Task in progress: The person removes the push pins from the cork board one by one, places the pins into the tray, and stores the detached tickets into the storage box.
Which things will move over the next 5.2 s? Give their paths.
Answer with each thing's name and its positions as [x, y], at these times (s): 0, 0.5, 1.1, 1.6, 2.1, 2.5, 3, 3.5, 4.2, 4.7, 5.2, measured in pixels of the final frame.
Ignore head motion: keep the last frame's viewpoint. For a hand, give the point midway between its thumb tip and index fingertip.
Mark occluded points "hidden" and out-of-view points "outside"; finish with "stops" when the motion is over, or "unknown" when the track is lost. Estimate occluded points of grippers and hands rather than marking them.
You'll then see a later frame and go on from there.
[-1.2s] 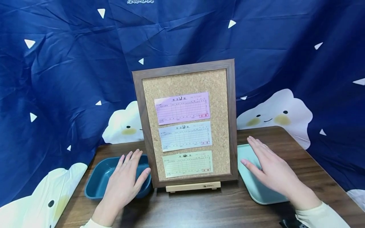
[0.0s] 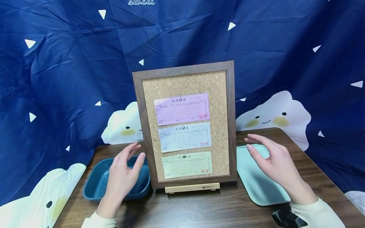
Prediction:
left hand: [145, 148] [145, 142] [149, 137] [148, 132] [150, 129] [153, 124] [155, 116] [157, 113] [161, 109] stops
right hand: [252, 141] [249, 138] [242, 133] [236, 127] [231, 124] [225, 121] [216, 115] [212, 110] [199, 102] [190, 99] [186, 100]

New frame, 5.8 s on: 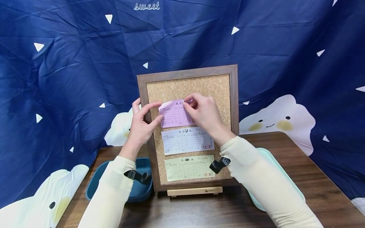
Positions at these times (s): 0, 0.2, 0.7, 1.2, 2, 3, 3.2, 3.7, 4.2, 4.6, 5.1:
pink paper ticket: [184, 113] [184, 113] [184, 112] [183, 113] [183, 113] [183, 113] [184, 112] [184, 112] [182, 113] [179, 113] [174, 111]
small metallic push pin: [184, 102] [184, 102] [184, 102] [184, 101] [184, 101] [185, 102] [185, 102] [188, 102] [191, 103] [193, 104] [196, 103]
left hand: [167, 110] [167, 111] [167, 114] [167, 114] [166, 114] [166, 114] [165, 114] [165, 115] [163, 115] [161, 115] [156, 114]
right hand: [189, 102] [189, 102] [189, 102] [188, 103] [189, 104] [190, 105] [190, 105] [193, 105] [196, 104] [198, 105] [200, 104]

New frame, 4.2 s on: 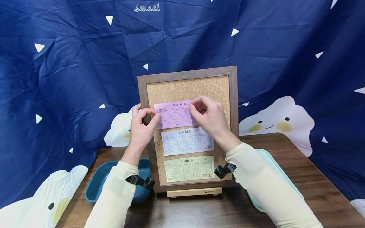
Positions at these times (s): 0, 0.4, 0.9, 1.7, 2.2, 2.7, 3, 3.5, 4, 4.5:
pink paper ticket: [181, 114] [179, 114] [174, 112] [164, 111] [160, 111] [154, 113] [150, 114] [144, 115] [140, 119] [134, 125]
small metallic push pin: [191, 104] [193, 105] [196, 104] [204, 106] [211, 106] [221, 107] [225, 108] [234, 110] [241, 111] [247, 117]
left hand: [163, 116] [161, 116] [155, 115] [145, 114] [140, 115] [134, 114] [130, 115] [124, 117] [120, 121] [115, 126]
right hand: [196, 105] [197, 106] [200, 105] [208, 106] [216, 107] [226, 108] [230, 109] [239, 111] [247, 112] [252, 117]

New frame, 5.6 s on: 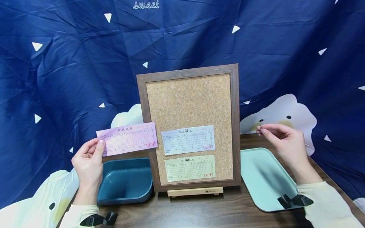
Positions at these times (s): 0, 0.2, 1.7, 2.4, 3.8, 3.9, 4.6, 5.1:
pink paper ticket: [127, 139] [128, 139] [120, 153] [120, 161] [123, 172] [123, 172] [123, 176] [130, 182]
small metallic push pin: [259, 129] [260, 129] [257, 145] [258, 151] [261, 162] [261, 162] [262, 165] [262, 181]
left hand: [108, 138] [108, 140] [100, 153] [100, 159] [104, 170] [104, 170] stops
right hand: [264, 129] [264, 130] [263, 145] [264, 152] [265, 163] [265, 164] [267, 166] [268, 166]

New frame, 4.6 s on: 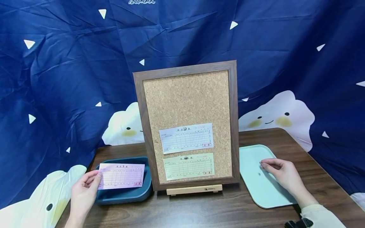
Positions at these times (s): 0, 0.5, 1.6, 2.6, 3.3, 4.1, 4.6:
pink paper ticket: [121, 176] [132, 183] stops
small metallic push pin: [261, 163] [261, 178] stops
left hand: [105, 172] [104, 172] [105, 166] [114, 158] [125, 154] [134, 152] [137, 151]
right hand: [266, 164] [267, 163] [270, 156] [272, 146] [265, 143] [261, 141] [256, 139]

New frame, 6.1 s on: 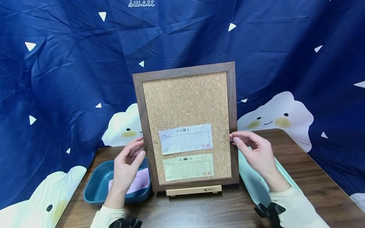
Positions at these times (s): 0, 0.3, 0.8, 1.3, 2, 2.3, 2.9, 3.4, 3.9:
left hand: [148, 147] [149, 145] [151, 143] [154, 142] [158, 140] [160, 139] [163, 136] [165, 138] [167, 138]
right hand: [238, 137] [233, 137] [224, 136] [217, 135] [208, 135] [205, 134] [197, 133] [194, 132] [191, 132]

